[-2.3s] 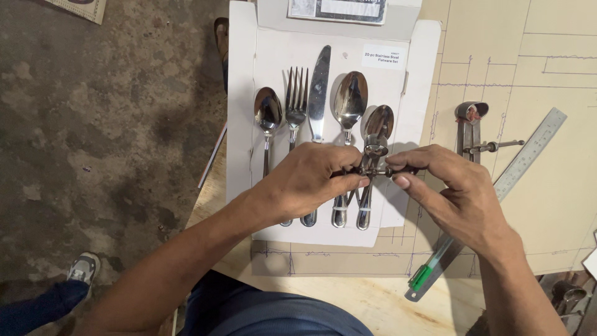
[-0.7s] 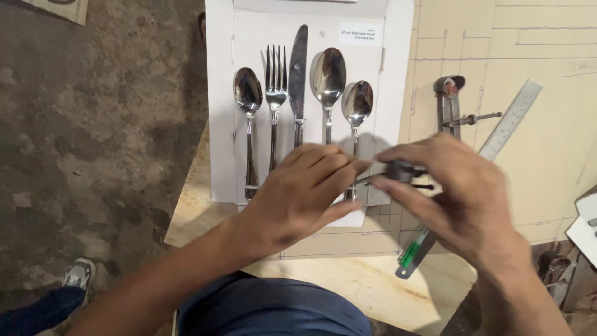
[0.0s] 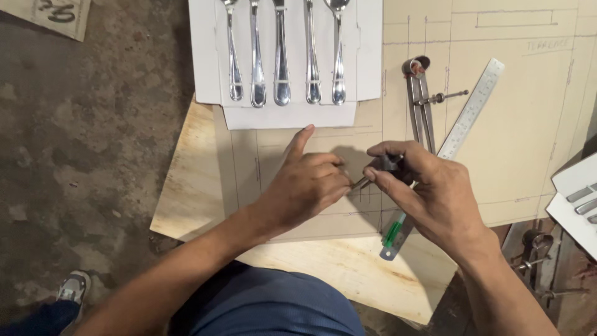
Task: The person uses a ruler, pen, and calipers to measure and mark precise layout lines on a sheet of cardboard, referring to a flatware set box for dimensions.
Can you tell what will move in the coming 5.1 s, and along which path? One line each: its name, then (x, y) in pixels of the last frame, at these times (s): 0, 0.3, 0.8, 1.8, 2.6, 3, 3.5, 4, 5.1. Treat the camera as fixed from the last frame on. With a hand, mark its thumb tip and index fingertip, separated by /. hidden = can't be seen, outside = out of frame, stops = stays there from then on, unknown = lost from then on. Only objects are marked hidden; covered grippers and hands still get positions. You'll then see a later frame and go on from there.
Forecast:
small metal spring divider caliper: (382, 170) (380, 168) (377, 173) (379, 75) (375, 82) (495, 116) (519, 166) stops
large spring divider with reddish pivot: (421, 103) (421, 103) (421, 103) (421, 103) (421, 103) (421, 103) (421, 103) (385, 112) (533, 91)
steel ruler: (445, 157) (445, 157) (445, 157) (445, 157) (445, 157) (445, 157) (449, 178) (382, 190) (362, 192)
green-capped pen: (399, 222) (399, 222) (399, 222) (399, 222) (399, 222) (399, 222) (444, 196) (452, 220) (514, 163)
left hand: (343, 187)/(344, 183) (347, 191)/(346, 184) (349, 188)/(343, 183) (343, 108)/(344, 102) (344, 116)/(344, 108) (350, 145)/(350, 136) (409, 255)/(437, 219) (359, 287)/(377, 234) (340, 281)/(357, 237)
right hand: (372, 175)/(377, 151) (372, 173)/(378, 149) (368, 179)/(378, 158) (363, 73)/(373, 47) (362, 81)/(376, 60) (456, 111)/(475, 88) (427, 153)/(453, 129) (451, 222)/(466, 212) (583, 118)/(595, 87)

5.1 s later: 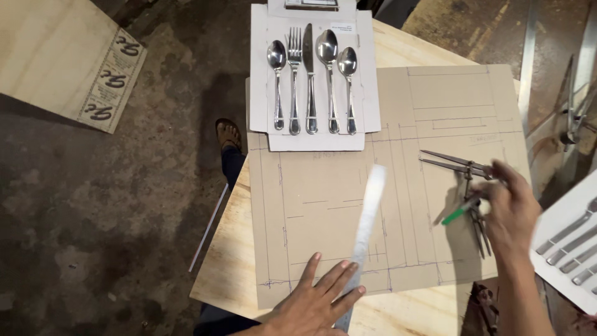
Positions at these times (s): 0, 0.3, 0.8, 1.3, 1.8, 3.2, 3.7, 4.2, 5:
steel ruler: (361, 247) (340, 225) stops
green-capped pen: (465, 208) (449, 270) (394, 300) (398, 297) (392, 304) (395, 208) (391, 202) (424, 237) (398, 291)
left hand: outside/(361, 288) (358, 310)/(353, 245) (351, 259)/(338, 188) (350, 259)/(336, 187) (352, 260)/(336, 186) (352, 259)/(337, 186) (353, 257)/(338, 184) (350, 261)/(335, 186) (350, 263)/(335, 187)
right hand: (497, 182)/(498, 165) (443, 246)/(445, 233) (368, 272)/(371, 261) (361, 270)/(367, 264) (359, 271)/(364, 266) (365, 200)/(366, 194) (359, 189)/(361, 182) (383, 222)/(384, 214) (365, 270)/(365, 259)

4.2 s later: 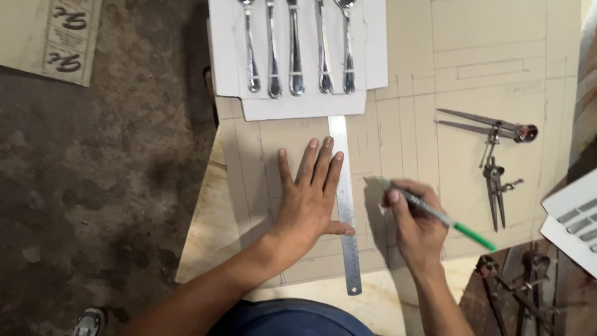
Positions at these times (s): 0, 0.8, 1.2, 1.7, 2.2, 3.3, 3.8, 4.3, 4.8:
steel ruler: (345, 202) (342, 202) (344, 201) (317, 206) (342, 198) stops
green-capped pen: (438, 217) (403, 275) (408, 268) (428, 270) (409, 279) (400, 272) (413, 201) (395, 180) (398, 172)
left hand: (351, 238)/(334, 155) (350, 241)/(333, 156) (351, 238)/(335, 155) (324, 246)/(296, 167) (348, 230)/(335, 151) (352, 226)/(335, 145) stops
right hand: (390, 196)/(392, 187) (366, 252)/(367, 239) (371, 256)/(370, 245) (388, 244)/(389, 231) (371, 249)/(374, 237) (364, 243)/(369, 237) (374, 182)/(377, 172) (361, 159)/(366, 148) (360, 161)/(360, 148)

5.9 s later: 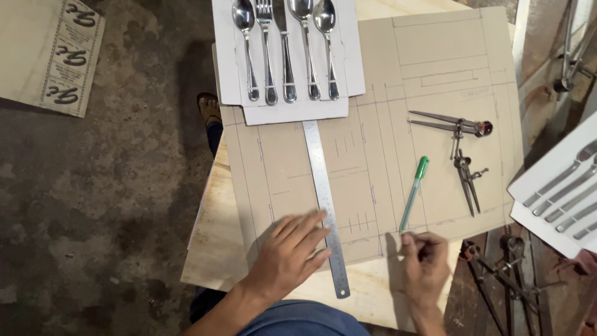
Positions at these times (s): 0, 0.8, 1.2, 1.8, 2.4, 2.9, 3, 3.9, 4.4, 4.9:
small metal spring divider caliper: (465, 179) (465, 179) (465, 179) (465, 179) (465, 179) (467, 188) (463, 186) (314, 158) stops
steel ruler: (326, 205) (326, 205) (326, 205) (377, 201) (405, 196) stops
white flatware set box with cutlery: (287, 32) (287, 32) (287, 32) (288, 45) (275, 156) (281, 144) stops
left hand: (331, 254)/(327, 229) (318, 247)/(318, 244) (297, 211)/(302, 206) (238, 52)/(225, 41) (218, 168)/(211, 152) (288, 215)/(284, 190) (301, 239)/(297, 199) (308, 160)/(307, 164) (310, 163)/(302, 168) (311, 164)/(304, 168)
right hand: (405, 236)/(413, 234) (406, 238)/(406, 235) (412, 240)/(411, 241) (350, 235)/(346, 218) (457, 190)/(458, 175) (468, 188)/(475, 184) (468, 186)/(474, 185) (315, 160)/(318, 144) (321, 158)/(322, 144) (323, 159)/(324, 147)

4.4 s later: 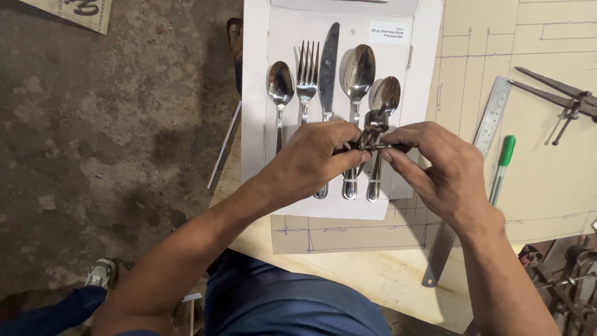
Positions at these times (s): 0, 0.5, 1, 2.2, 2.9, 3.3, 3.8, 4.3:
small metal spring divider caliper: (370, 143) (372, 142) (372, 144) (365, 155) (368, 156) (367, 156) (363, 141) (364, 139)
left hand: (367, 158)/(355, 159) (368, 158)/(357, 160) (366, 159)/(348, 164) (357, 171)/(349, 168) (357, 170)/(350, 166) (358, 170)/(351, 167) (358, 153)/(345, 154) (357, 152)/(344, 153)
right hand: (385, 153)/(389, 135) (386, 153)/(390, 137) (387, 159)/(386, 141) (383, 171)/(384, 153) (381, 175)/(390, 158) (379, 174)/(390, 157) (380, 157)/(382, 134) (379, 158)/(381, 134)

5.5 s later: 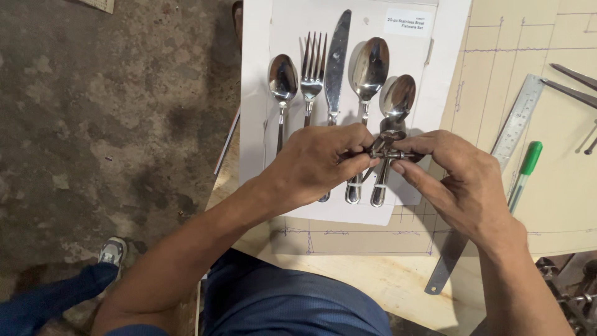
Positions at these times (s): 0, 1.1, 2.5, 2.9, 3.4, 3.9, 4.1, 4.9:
small metal spring divider caliper: (383, 149) (395, 199) (361, 246) (361, 244) (361, 244) (360, 244) (368, 245) (380, 143)
left hand: (373, 162)/(364, 156) (372, 195)/(365, 191) (357, 240)/(361, 234) (356, 238)/(362, 232) (357, 236)/(362, 230) (357, 237)/(362, 229) (364, 234)/(366, 225) (374, 161)/(367, 157)
right hand: (399, 168)/(400, 143) (398, 220)/(408, 178) (362, 269)/(375, 250) (374, 254)/(384, 236) (373, 254)/(385, 239) (376, 257)/(386, 242) (380, 254)/(389, 233) (399, 163)/(398, 138)

